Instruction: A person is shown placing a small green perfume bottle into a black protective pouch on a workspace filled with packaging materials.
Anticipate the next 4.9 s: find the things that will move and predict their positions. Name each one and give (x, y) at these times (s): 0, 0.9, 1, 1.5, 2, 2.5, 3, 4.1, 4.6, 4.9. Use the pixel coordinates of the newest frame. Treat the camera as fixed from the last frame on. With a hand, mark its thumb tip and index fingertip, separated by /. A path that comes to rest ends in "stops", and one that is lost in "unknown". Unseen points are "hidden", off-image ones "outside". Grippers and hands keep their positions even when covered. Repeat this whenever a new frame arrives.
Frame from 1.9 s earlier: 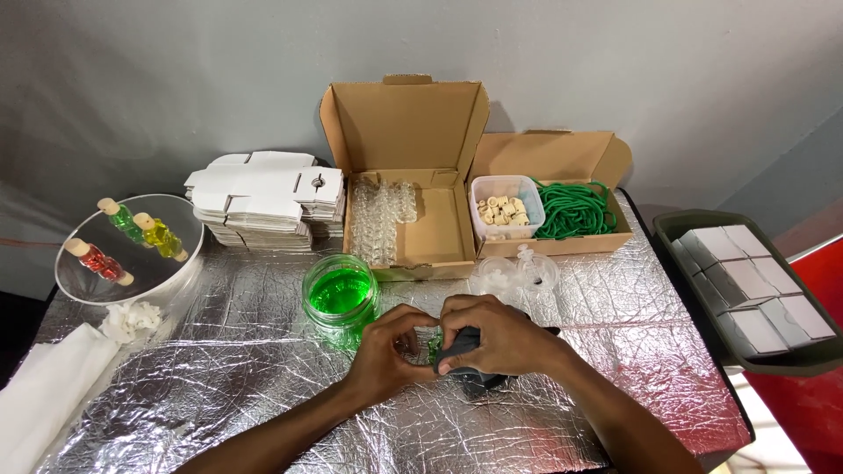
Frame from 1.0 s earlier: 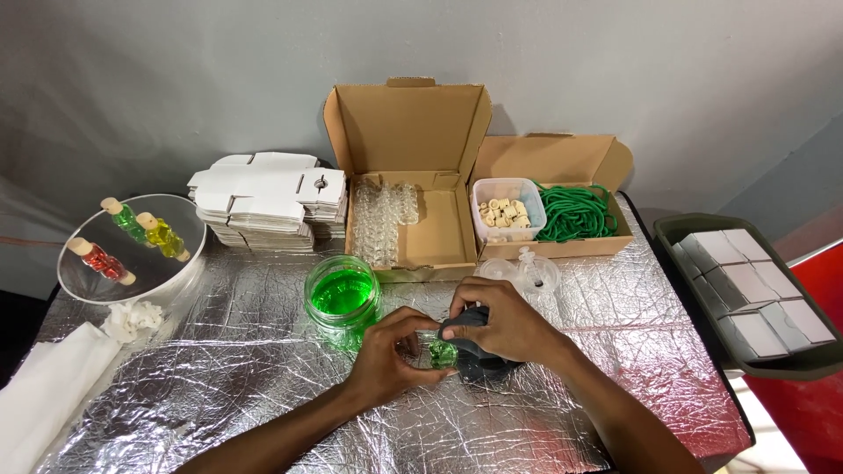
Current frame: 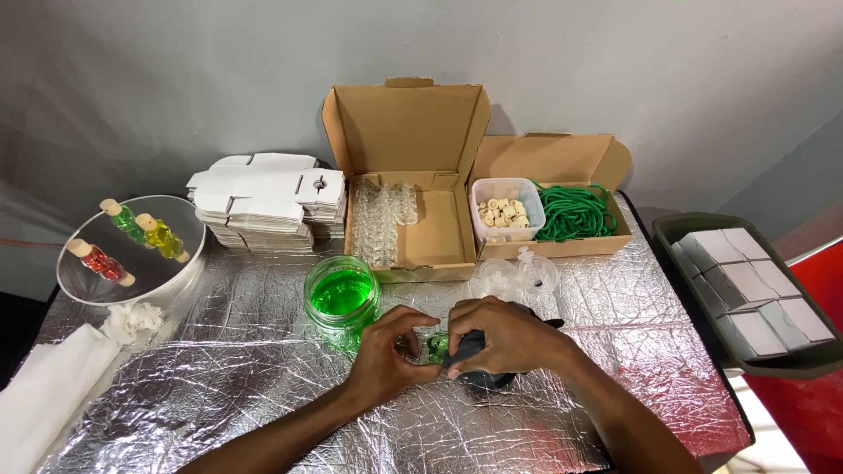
left hand: (442, 368)/(438, 323) (452, 378)/(444, 325) (452, 378)/(444, 325) (452, 371)/(440, 319) (443, 369)/(437, 326) (448, 371)/(439, 326) (447, 374)/(439, 331) (452, 375)/(440, 335) (452, 379)/(442, 346) (448, 380)/(437, 334)
right hand: (449, 382)/(458, 361) (465, 346)/(451, 343) (466, 345)/(451, 344) (462, 333)/(454, 330) (444, 369)/(442, 352) (438, 348)/(441, 333) (443, 371)/(441, 352) (433, 347)/(436, 332) (433, 369)/(434, 353) (441, 384)/(438, 367)

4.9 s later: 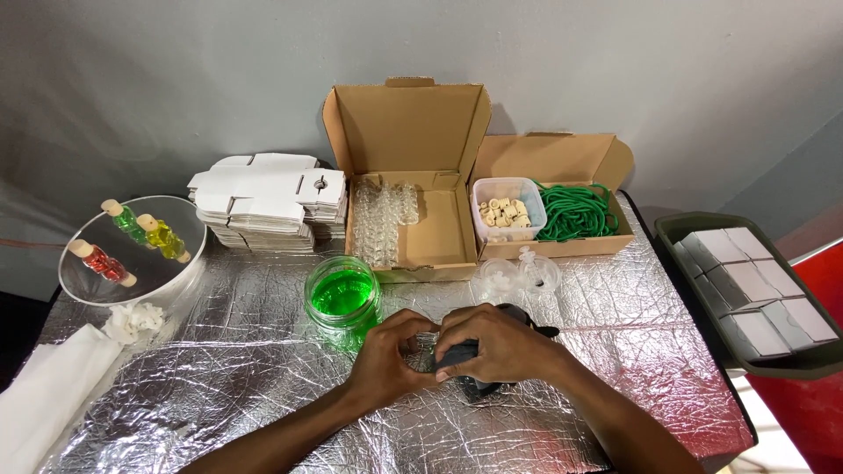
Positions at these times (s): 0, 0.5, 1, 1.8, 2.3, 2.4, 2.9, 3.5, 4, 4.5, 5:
left hand: (449, 380)/(438, 334) (448, 369)/(439, 323) (453, 369)/(442, 318) (449, 370)/(441, 322) (455, 377)/(445, 328) (454, 378)/(446, 329) (449, 388)/(446, 354) (454, 390)/(449, 338) (455, 390)/(452, 343) (450, 385)/(446, 342) (454, 381)/(446, 332)
right hand: (441, 383)/(439, 366) (449, 366)/(450, 351) (448, 332)/(439, 321) (451, 331)/(453, 316) (448, 336)/(449, 326) (447, 339)/(447, 328) (438, 358)/(435, 347) (448, 342)/(446, 332) (445, 349)/(445, 340) (440, 346)/(442, 336) (443, 339)/(449, 330)

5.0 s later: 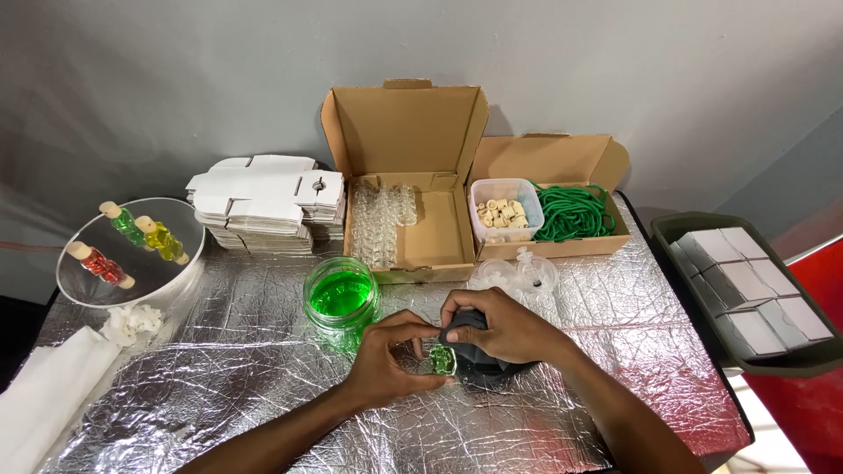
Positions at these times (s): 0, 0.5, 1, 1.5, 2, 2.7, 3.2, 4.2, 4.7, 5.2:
black fabric pouch: (483, 344) (487, 330) (480, 355) (484, 363) (481, 355) (478, 347) (486, 361) stops
left hand: (452, 381)/(444, 332) (444, 373)/(443, 330) (452, 381)/(443, 344) (444, 374)/(441, 331) (453, 377)/(441, 334) (452, 381)/(442, 340) (443, 372)/(441, 330) (455, 378)/(440, 338) (453, 381)/(441, 350) (451, 382)/(439, 352)
right hand: (441, 339)/(447, 330) (451, 317)/(454, 310) (444, 362)/(443, 348) (453, 392)/(448, 385) (452, 358)/(444, 350) (439, 340)/(436, 334) (454, 391)/(451, 376) (451, 367)/(450, 352) (454, 363)/(450, 347) (454, 376)/(449, 360)

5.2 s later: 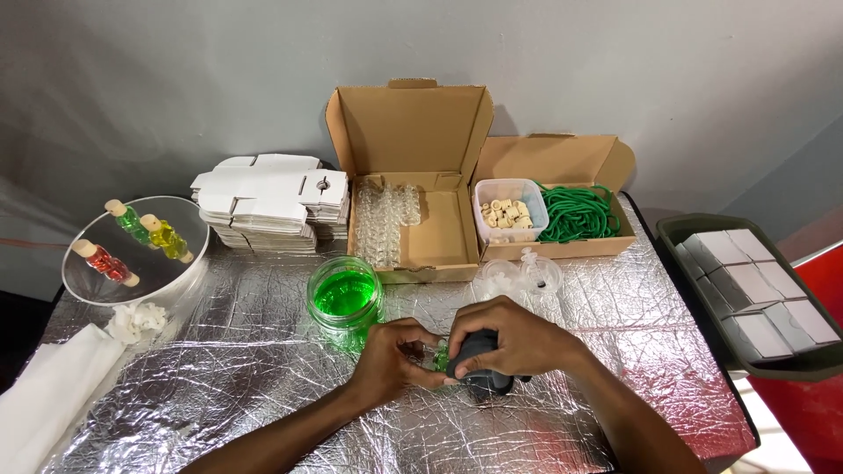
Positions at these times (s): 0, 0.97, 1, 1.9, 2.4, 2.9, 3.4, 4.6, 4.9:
small green glass perfume bottle: (443, 357) (446, 362) (446, 362) (447, 361) (442, 352) (444, 356) (449, 370) (445, 350) (452, 371)
black fabric pouch: (486, 359) (485, 357) (485, 356) (487, 350) (489, 363) (486, 359) (484, 350) (492, 340) (492, 361)
left hand: (455, 382)/(443, 352) (454, 388)/(446, 344) (454, 387)/(446, 345) (455, 385)/(446, 338) (449, 378)/(442, 331) (452, 381)/(443, 338) (456, 398)/(450, 352) (455, 374)/(446, 326) (452, 400)/(454, 344)
right hand: (458, 377)/(453, 361) (455, 361)/(450, 357) (454, 360)/(449, 357) (447, 349)/(448, 341) (457, 384)/(454, 375) (458, 375)/(451, 364) (449, 355)/(447, 349) (458, 321)/(456, 318) (450, 349)/(441, 336)

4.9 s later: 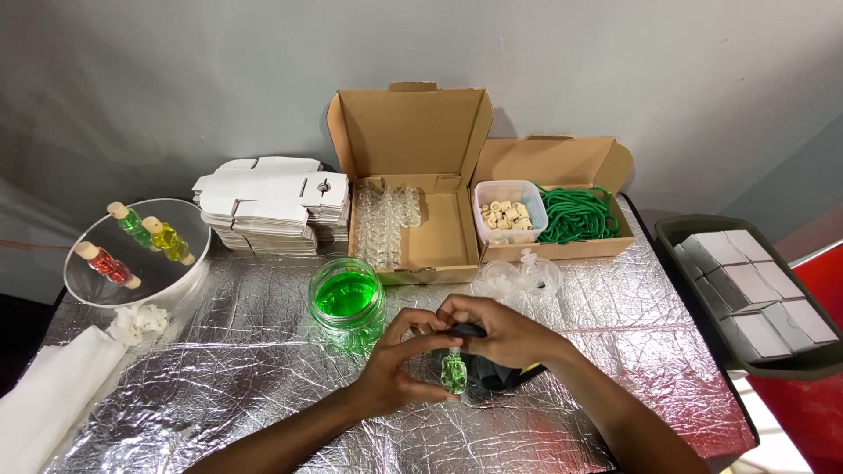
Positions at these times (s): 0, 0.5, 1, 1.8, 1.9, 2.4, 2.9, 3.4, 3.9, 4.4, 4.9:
small green glass perfume bottle: (453, 371) (450, 363) (439, 340) (446, 351) (445, 351) (442, 347) (445, 354) (445, 350) (444, 350) (447, 358) (448, 363)
left hand: (453, 399)/(455, 344) (455, 392)/(450, 330) (450, 362)/(437, 313) (455, 373)/(445, 326) (453, 376)/(443, 326) (451, 370)/(440, 324) (457, 377)/(445, 330) (455, 373)/(445, 327) (452, 372)/(444, 324) (458, 380)/(447, 334) (458, 385)/(447, 340)
right hand: (451, 349)/(442, 337) (452, 351)/(444, 340) (466, 322)/(465, 313) (451, 345)/(453, 334) (452, 346)/(456, 343) (454, 358)/(470, 366) (449, 341)/(460, 344) (466, 382)/(478, 371) (457, 366)/(472, 360) (447, 339)/(461, 336) (445, 348)/(466, 336)

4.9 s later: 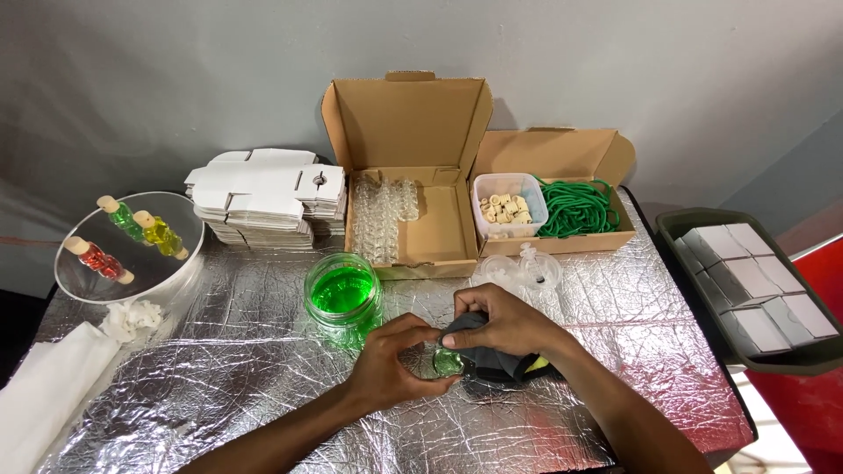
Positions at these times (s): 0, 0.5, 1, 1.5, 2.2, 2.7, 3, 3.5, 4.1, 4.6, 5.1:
black fabric pouch: (494, 352) (496, 367) (488, 358) (486, 350) (495, 362) (483, 364) (483, 363) (498, 366) (497, 364) (484, 366) (482, 365)
left hand: (456, 381)/(446, 337) (448, 376)/(442, 328) (455, 384)/(446, 344) (455, 376)/(446, 335) (452, 376)/(443, 331) (452, 386)/(442, 355) (453, 386)/(442, 355) (452, 388)/(446, 338) (451, 385)/(442, 343) (452, 394)/(443, 358) (454, 385)/(439, 356)
right hand: (443, 345)/(465, 332) (453, 378)/(474, 358) (439, 356)/(462, 341) (437, 341)/(450, 325) (461, 368)/(466, 350) (435, 378)/(439, 356) (433, 377)/(441, 356) (464, 383)/(475, 362) (465, 388)/(465, 365) (436, 384)/(440, 362) (429, 368)/(447, 354)

